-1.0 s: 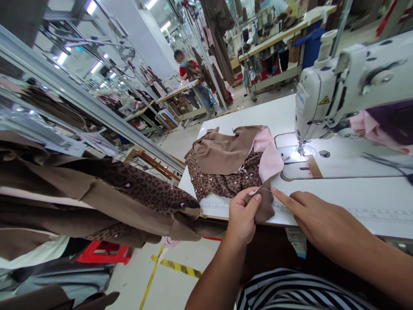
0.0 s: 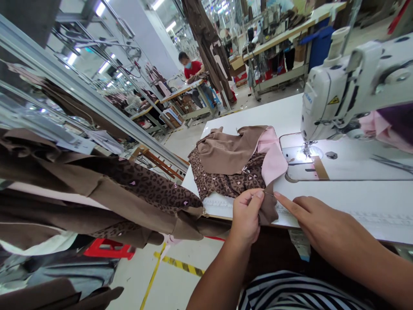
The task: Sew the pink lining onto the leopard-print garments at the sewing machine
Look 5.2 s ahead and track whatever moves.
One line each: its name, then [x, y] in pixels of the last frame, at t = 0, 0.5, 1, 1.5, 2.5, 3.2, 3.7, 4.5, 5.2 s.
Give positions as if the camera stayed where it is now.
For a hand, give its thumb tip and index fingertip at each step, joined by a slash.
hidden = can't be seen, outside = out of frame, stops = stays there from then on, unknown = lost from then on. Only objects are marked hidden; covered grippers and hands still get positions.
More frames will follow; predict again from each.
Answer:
thin metal pick tool: [270, 194] [270, 194] [270, 194] [270, 195] hidden hidden [288, 185] hidden hidden
left hand: [270, 190]/[265, 193] [271, 191]/[265, 193] [270, 190]/[265, 195] [269, 192]/[264, 197] [282, 203]/[277, 202] [280, 199]/[272, 198] [275, 201]/[271, 202] [272, 199]/[268, 203] [276, 201]/[269, 212]
right hand: [306, 211]/[275, 195] [308, 212]/[276, 195] [311, 212]/[278, 195] [305, 211]/[275, 198] [288, 196]/[284, 196] [307, 179]/[304, 185] [289, 188]/[273, 174] [303, 223]/[274, 201] [301, 214]/[279, 192]

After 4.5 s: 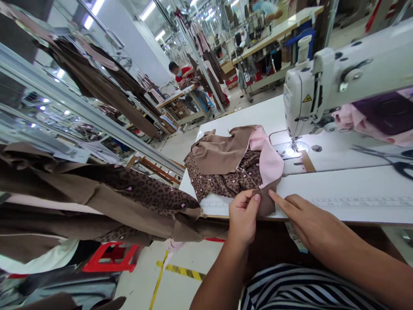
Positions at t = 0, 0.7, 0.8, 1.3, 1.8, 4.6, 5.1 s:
thin metal pick tool: hidden hidden [294, 169] [271, 186] [283, 190] hidden hidden
left hand: [262, 193]/[260, 197] [266, 195]/[262, 206] [266, 194]/[261, 206] [271, 197]/[270, 203] [279, 205]/[279, 202] [304, 206]/[298, 175] [310, 222]/[294, 178]
right hand: [293, 214]/[266, 195] [288, 204]/[267, 186] [297, 193]/[281, 172] [275, 191]/[283, 205] [280, 195]/[280, 205] [312, 133]/[299, 143] [307, 186]/[311, 190]

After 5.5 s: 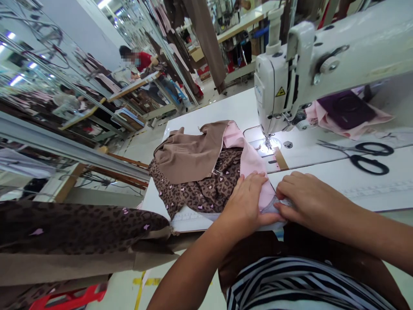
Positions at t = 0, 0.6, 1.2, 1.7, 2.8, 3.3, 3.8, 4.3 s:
brown leopard-print garment with pink lining: [212, 175] [212, 176] [215, 173] [217, 171] [217, 172] [215, 169] [216, 146] [218, 140]
black-handled scissors: [351, 153] [351, 153] [350, 154] [330, 168] hidden [350, 144] stops
left hand: [284, 225]/[270, 179] [287, 227]/[270, 178] [262, 178]/[265, 185] [259, 177]/[261, 186] [279, 202]/[294, 205] [259, 170]/[263, 162] [259, 145]/[259, 142] [259, 144]/[265, 138]
right hand: [278, 199]/[285, 204] [288, 183]/[302, 195] [361, 152]/[347, 149] [339, 172]/[318, 158] unknown

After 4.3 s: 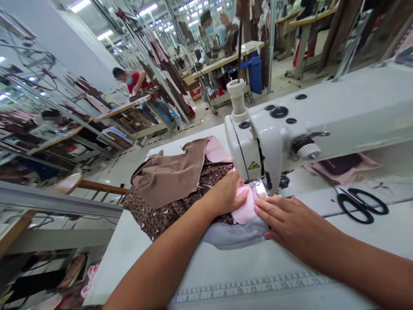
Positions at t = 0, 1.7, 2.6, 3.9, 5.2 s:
brown leopard-print garment with pink lining: [196, 191] [200, 188] [204, 196] [198, 203] [202, 202]
right hand: [265, 230]/[253, 209] [266, 220]/[255, 209] [281, 236]/[265, 236] [289, 247]/[273, 254] [287, 245]/[265, 240]

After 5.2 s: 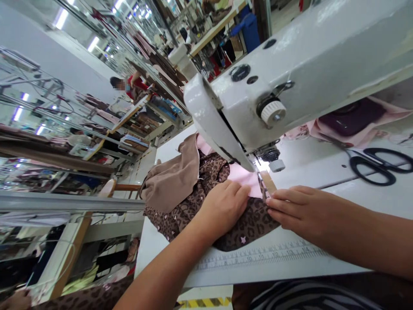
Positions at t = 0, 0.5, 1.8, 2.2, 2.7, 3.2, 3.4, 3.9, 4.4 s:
left hand: [247, 194]/[246, 198] [260, 199]/[258, 198] [261, 204]/[257, 205] [262, 204]/[258, 205] [262, 204]/[258, 206] [279, 234]/[266, 233] [266, 235]/[265, 243] [245, 194]/[241, 199] [241, 219]/[245, 198]
right hand: [289, 217]/[267, 215] [288, 219]/[272, 218] [287, 221]/[278, 223] [285, 228]/[284, 232] [295, 197]/[269, 199] [293, 201]/[268, 200] [295, 200]/[268, 201] [297, 198]/[269, 200] [293, 202]/[268, 200]

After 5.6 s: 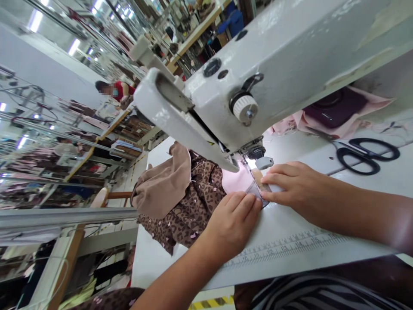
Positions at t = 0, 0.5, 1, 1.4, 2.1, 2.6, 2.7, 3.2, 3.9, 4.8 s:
brown leopard-print garment with pink lining: [195, 191] [194, 190] [194, 190] [194, 189] [192, 190] [192, 189] [191, 190] [190, 189] [188, 185] [186, 181]
left hand: [256, 212]/[263, 202] [258, 213]/[263, 202] [258, 212]/[262, 204] [255, 195]/[254, 200] [255, 196]/[257, 194] [252, 196]/[255, 196] [251, 196]/[254, 197] [251, 197]/[256, 198] [247, 188]/[254, 188] [243, 179]/[246, 184]
right hand: [281, 197]/[260, 198] [282, 193]/[261, 199] [285, 198]/[260, 197] [287, 197]/[258, 194] [282, 185]/[259, 194] [280, 197]/[259, 200] [279, 197]/[259, 200] [274, 199]/[261, 202] [276, 190]/[263, 196] [274, 176]/[257, 184]

